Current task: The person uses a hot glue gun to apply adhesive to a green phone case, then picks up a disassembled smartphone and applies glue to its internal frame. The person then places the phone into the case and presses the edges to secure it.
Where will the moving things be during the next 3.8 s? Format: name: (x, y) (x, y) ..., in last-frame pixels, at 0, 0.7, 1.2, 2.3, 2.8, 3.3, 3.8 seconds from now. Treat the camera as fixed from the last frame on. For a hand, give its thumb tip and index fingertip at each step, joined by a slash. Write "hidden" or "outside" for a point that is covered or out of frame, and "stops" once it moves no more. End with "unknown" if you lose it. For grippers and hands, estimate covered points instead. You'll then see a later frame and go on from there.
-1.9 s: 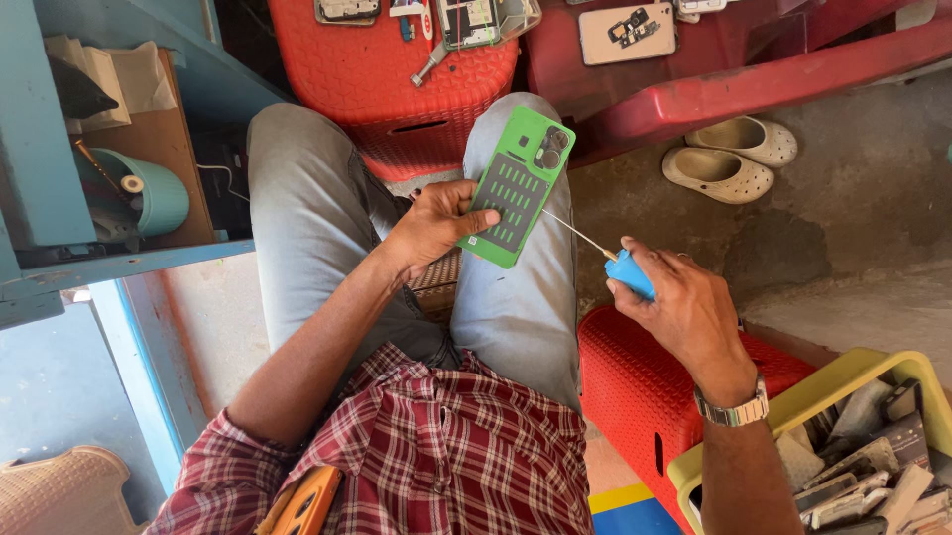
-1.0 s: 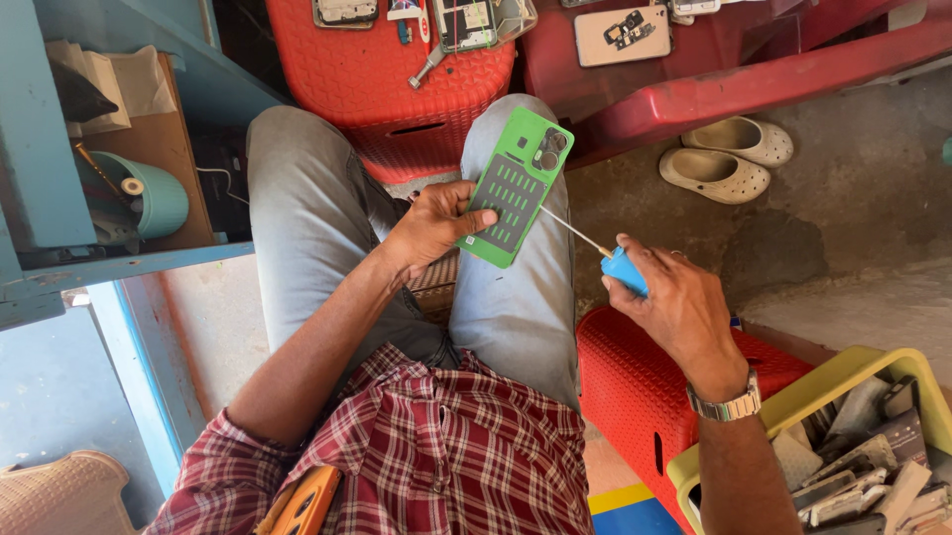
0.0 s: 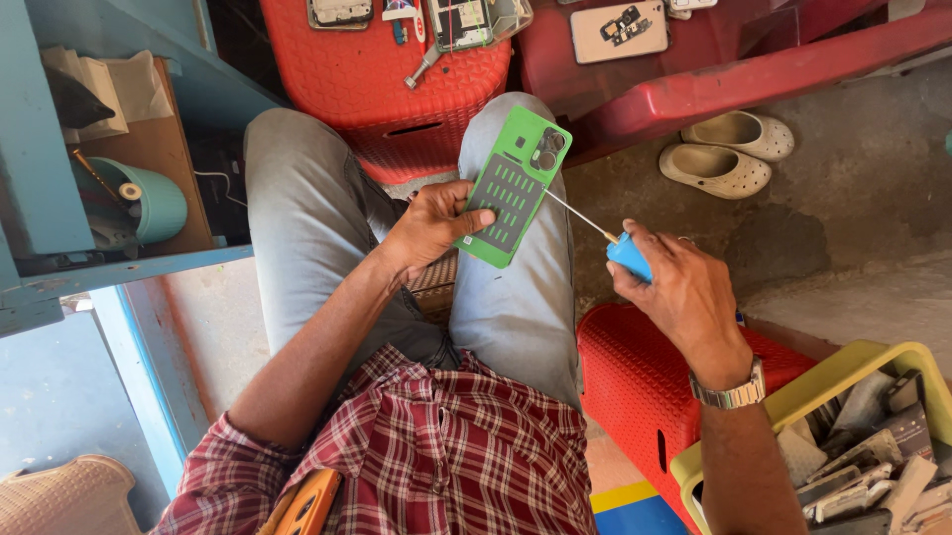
blue handheld glue tool with long metal tip: (631, 257) (648, 264) (624, 285) (618, 290) (615, 295) (614, 301) (610, 307)
right hand: (615, 266)/(629, 222) (625, 267)/(645, 224) (609, 293)/(622, 248) (603, 298)/(616, 251) (599, 304)/(613, 257) (598, 311)/(611, 262) (594, 318)/(606, 268)

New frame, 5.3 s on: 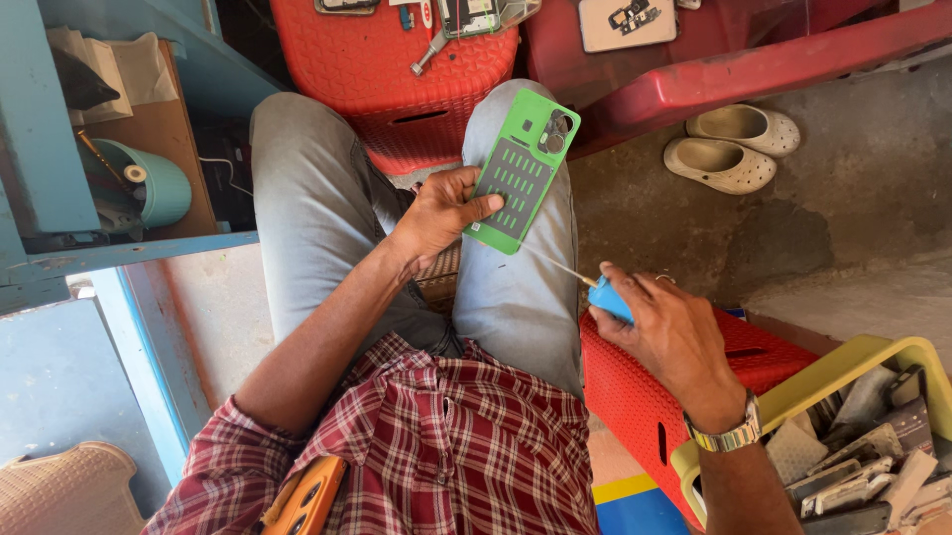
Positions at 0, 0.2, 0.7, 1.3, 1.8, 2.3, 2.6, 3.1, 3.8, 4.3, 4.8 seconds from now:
green phone back cover: (522, 171) (521, 170) (520, 171) (520, 170) (521, 169) (507, 165) (482, 164) (485, 165) (482, 165) (516, 193) (520, 201)
blue handheld glue tool with long metal tip: (611, 300) (607, 305) (609, 305) (611, 300) (597, 314) (604, 308) (606, 308) (600, 304) (600, 307) (625, 299) (634, 262)
left hand: (500, 202)/(507, 193) (499, 202)/(506, 192) (498, 202)/(507, 190) (498, 202)/(507, 190) (499, 202)/(507, 189) (502, 198)/(505, 188) (499, 198)/(494, 179) (499, 199)/(495, 180) (501, 202)/(494, 181) (512, 232)/(520, 196) (511, 239)/(518, 210)
right hand: (598, 313)/(608, 264) (593, 318)/(602, 268) (595, 317)/(605, 270) (598, 310)/(609, 260) (579, 326)/(589, 277) (589, 315)/(605, 268) (590, 310)/(612, 270) (582, 304)/(607, 267) (584, 309)/(609, 272) (605, 299)/(625, 262) (613, 262)/(637, 223)

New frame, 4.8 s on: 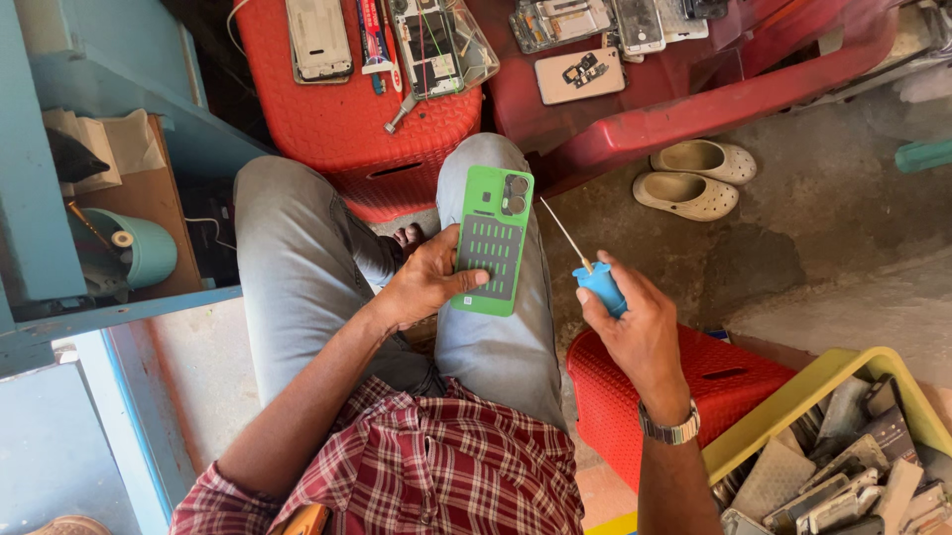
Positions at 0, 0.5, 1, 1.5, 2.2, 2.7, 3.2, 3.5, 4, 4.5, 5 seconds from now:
green phone back cover: (492, 241) (494, 244) (479, 274) (459, 246) (456, 242) (458, 242) (457, 242) (457, 241) (458, 242) (480, 250) (479, 255)
blue handheld glue tool with long metal tip: (602, 290) (604, 276) (599, 280) (600, 286) (602, 288) (603, 296) (606, 296) (606, 295) (597, 272) (586, 292) (562, 287)
left hand: (486, 277)/(491, 248) (487, 280)/(495, 248) (465, 294)/(485, 250) (448, 245)/(440, 233) (447, 238)/(444, 228) (448, 239)/(444, 227) (449, 238)/(446, 226) (448, 238)/(447, 224) (448, 240)/(447, 227) (466, 250)/(452, 250) (467, 256)/(457, 256)
right hand: (583, 292)/(601, 253) (584, 275)/(603, 239) (581, 283)/(593, 241) (584, 294)/(594, 255) (591, 297)/(597, 257) (592, 306)/(597, 264) (595, 305)/(600, 262) (595, 305)/(601, 262) (586, 280)/(592, 238) (571, 292)/(592, 255) (547, 287)/(572, 258)

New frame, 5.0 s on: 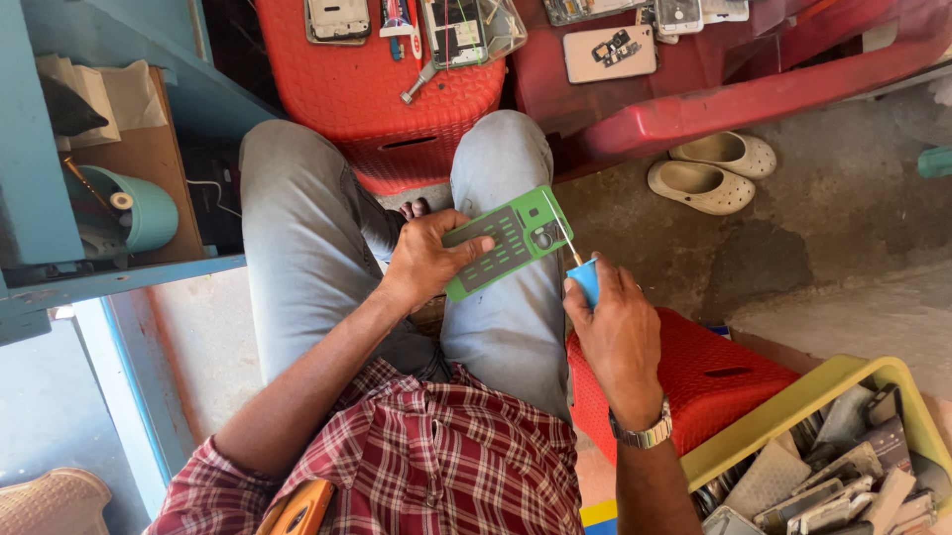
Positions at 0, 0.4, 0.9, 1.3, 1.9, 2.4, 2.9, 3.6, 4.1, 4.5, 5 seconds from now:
blue handheld glue tool with long metal tip: (586, 284) (579, 284) (579, 284) (580, 283) (589, 299) (584, 298) (587, 304) (599, 315) (561, 321) (560, 320) (585, 318)
left hand: (489, 243)/(477, 241) (489, 245)/(476, 243) (490, 245)/(478, 242) (488, 244)/(477, 242) (489, 242)/(479, 241) (489, 242)/(479, 242) (489, 243)/(479, 242) (486, 247)/(479, 241) (482, 265)/(488, 250) (482, 267)/(487, 254) (467, 228)/(477, 261)
right hand: (570, 283)/(599, 254) (563, 285)/(592, 255) (563, 286)/(592, 256) (564, 283)/(594, 252) (573, 298)/(604, 270) (568, 296)/(599, 267) (572, 302)/(601, 274) (582, 309)/(605, 283) (544, 318)/(569, 284) (541, 319)/(566, 285) (567, 313)/(591, 280)

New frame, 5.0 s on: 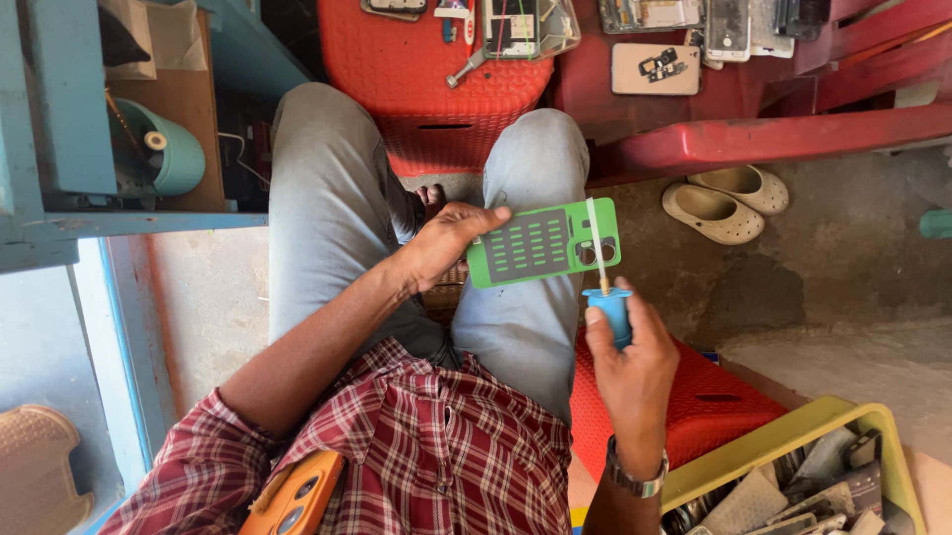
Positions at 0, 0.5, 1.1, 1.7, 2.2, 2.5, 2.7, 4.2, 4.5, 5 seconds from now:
green phone back cover: (543, 242) (588, 247) (485, 195) (384, 59) stops
blue handheld glue tool with long metal tip: (610, 315) (636, 279) (619, 286) (621, 288) (601, 257) (564, 227) (513, 238) outside outside outside
left hand: (504, 212)/(507, 246) (530, 271)/(542, 273) (451, 201)/(468, 212) (376, 60)/(384, 73) (403, 106)/(395, 116) (324, 142)/(320, 122) (362, 155)/(361, 134) (361, 211)/(348, 181) (374, 227)/(367, 207) (371, 229)/(366, 205)
right hand: (594, 307)/(621, 280) (612, 258)/(642, 238) (588, 265)/(612, 237) (595, 264)/(612, 241) (582, 229)/(587, 218) (566, 198)/(557, 168) (506, 212)/(495, 183) outside outside outside

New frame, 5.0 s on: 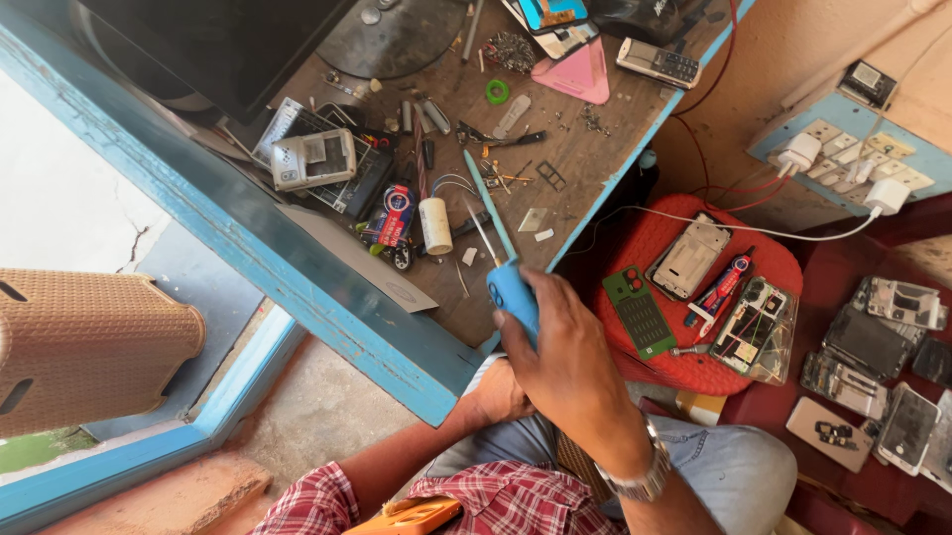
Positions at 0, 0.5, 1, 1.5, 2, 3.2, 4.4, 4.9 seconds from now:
blue handheld glue tool with long metal tip: (515, 302) (490, 259) (491, 249) (501, 237) (539, 225) (560, 205) (566, 264) (565, 271)
cream cylindrical capacitor with wires: (436, 226) (434, 221) (456, 202) (461, 228) (477, 198) (442, 170) (422, 149) (425, 159)
left hand: (541, 400)/(550, 383) (556, 392)/(565, 370) (544, 404)/(539, 390) (142, 290)/(139, 210) (457, 148)/(483, 104) (425, 98)/(419, 90) (417, 75)/(406, 87) (374, 102)/(374, 105)
right hand: (502, 313)/(527, 265) (473, 273)/(506, 223) (474, 263)/(507, 199) (493, 241)/(501, 172) (563, 206)/(501, 100) (527, 164)/(543, 116) (533, 228)/(550, 197) (529, 239)/(545, 205)

